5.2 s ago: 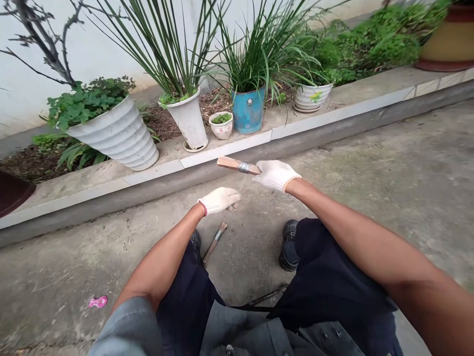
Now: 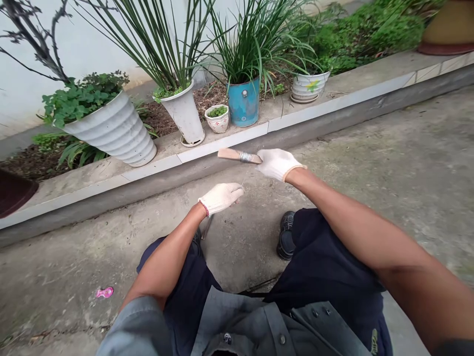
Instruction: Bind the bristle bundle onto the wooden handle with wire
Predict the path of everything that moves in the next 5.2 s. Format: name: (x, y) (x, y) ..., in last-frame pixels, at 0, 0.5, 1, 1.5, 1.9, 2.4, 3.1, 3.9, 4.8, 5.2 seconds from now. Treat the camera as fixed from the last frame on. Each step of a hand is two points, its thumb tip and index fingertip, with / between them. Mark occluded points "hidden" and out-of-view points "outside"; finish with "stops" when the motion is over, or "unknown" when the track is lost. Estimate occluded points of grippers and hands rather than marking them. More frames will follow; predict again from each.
wooden brush with pale bristles and wire binding: (252, 158) (251, 159) (250, 159) (257, 199) (253, 172) (252, 169) (251, 164) (257, 198) (260, 190) (262, 198)
thin metal wire: (243, 174) (243, 200) (242, 174) (245, 199) (244, 179) (245, 197) (239, 175) (244, 200) (246, 196) (246, 202)
left hand: (243, 191)/(242, 198) (237, 192)/(235, 199) (241, 188)/(239, 198) (240, 195)/(238, 200) (241, 189)/(238, 199) (238, 196)/(236, 202) (240, 188)/(239, 196) (238, 199)/(235, 205) stops

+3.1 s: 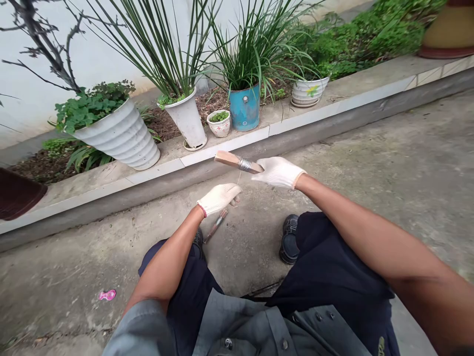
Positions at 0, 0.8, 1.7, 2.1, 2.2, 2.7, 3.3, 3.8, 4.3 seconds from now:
wooden brush with pale bristles and wire binding: (252, 167) (257, 200) (261, 193) (262, 200) (265, 197) (252, 173) (262, 205) (254, 170) (262, 199)
thin metal wire: (239, 178) (245, 202) (247, 198) (247, 204) (248, 203) (239, 182) (251, 207) (244, 183) (247, 201)
left hand: (240, 190)/(240, 198) (239, 201)/(236, 207) (238, 202)/(237, 208) (239, 204)/(235, 209) (239, 201)/(234, 208) (242, 192)/(243, 199) (245, 204)/(241, 206) (242, 198)/(244, 202) (240, 200)/(236, 207)
right hand: (254, 180)/(259, 179) (271, 201)/(267, 201) (268, 194)/(266, 192) (277, 202)/(271, 202) (279, 200)/(275, 200) (257, 182)/(260, 180) (275, 209)/(272, 206) (260, 178)/(260, 176) (276, 203)/(271, 202)

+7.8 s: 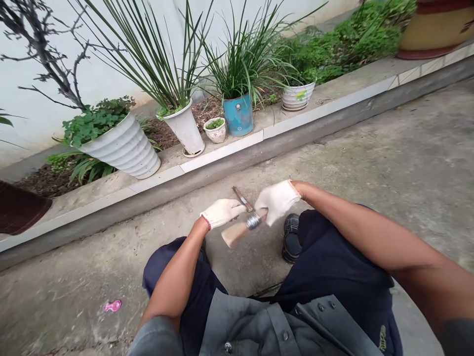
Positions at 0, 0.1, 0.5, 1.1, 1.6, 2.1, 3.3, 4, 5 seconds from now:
wooden brush with pale bristles and wire binding: (258, 217) (248, 196) (256, 187) (242, 195) (259, 200) (262, 227) (254, 213) (238, 192) (261, 209)
thin metal wire: (251, 218) (241, 198) (241, 199) (236, 200) (247, 211) (249, 223) (246, 216) (231, 197) (242, 209)
left hand: (246, 210)/(240, 218) (246, 206)/(243, 216) (240, 213)/(237, 219) (244, 217)/(238, 225) (244, 224)/(239, 230) (242, 217)/(238, 224) (245, 215)/(243, 220) (233, 208)/(232, 217) (234, 206)/(233, 213)
right hand: (270, 226)/(270, 219) (254, 210)/(257, 206) (260, 188)/(260, 187) (245, 209)/(251, 204) (263, 202)/(263, 201) (274, 232)/(273, 224) (264, 222)/(266, 214) (241, 202)/(248, 197) (268, 210)/(267, 206)

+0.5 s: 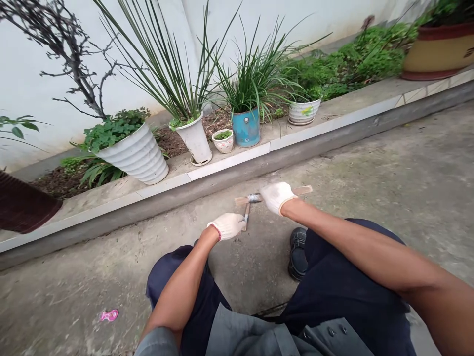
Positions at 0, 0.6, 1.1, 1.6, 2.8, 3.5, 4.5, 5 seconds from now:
wooden brush with pale bristles and wire binding: (263, 197) (249, 205) (266, 210) (269, 238) (261, 224) (245, 201) (268, 220) (251, 194)
thin metal wire: (248, 209) (243, 209) (253, 221) (255, 233) (253, 226) (238, 206) (249, 219) (248, 208)
left hand: (246, 223)/(243, 229) (250, 227)/(245, 235) (251, 235)/(246, 241) (249, 226)/(244, 234) (252, 225)/(250, 230) (240, 218)/(239, 226) (241, 216)/(240, 223) (250, 222)/(248, 231)
right hand: (267, 198)/(267, 198) (252, 218)/(258, 214) (269, 213)/(270, 212) (281, 244)/(281, 236) (271, 233)/(273, 225) (248, 211)/(255, 207) (276, 221)/(274, 217) (259, 202)/(260, 199)

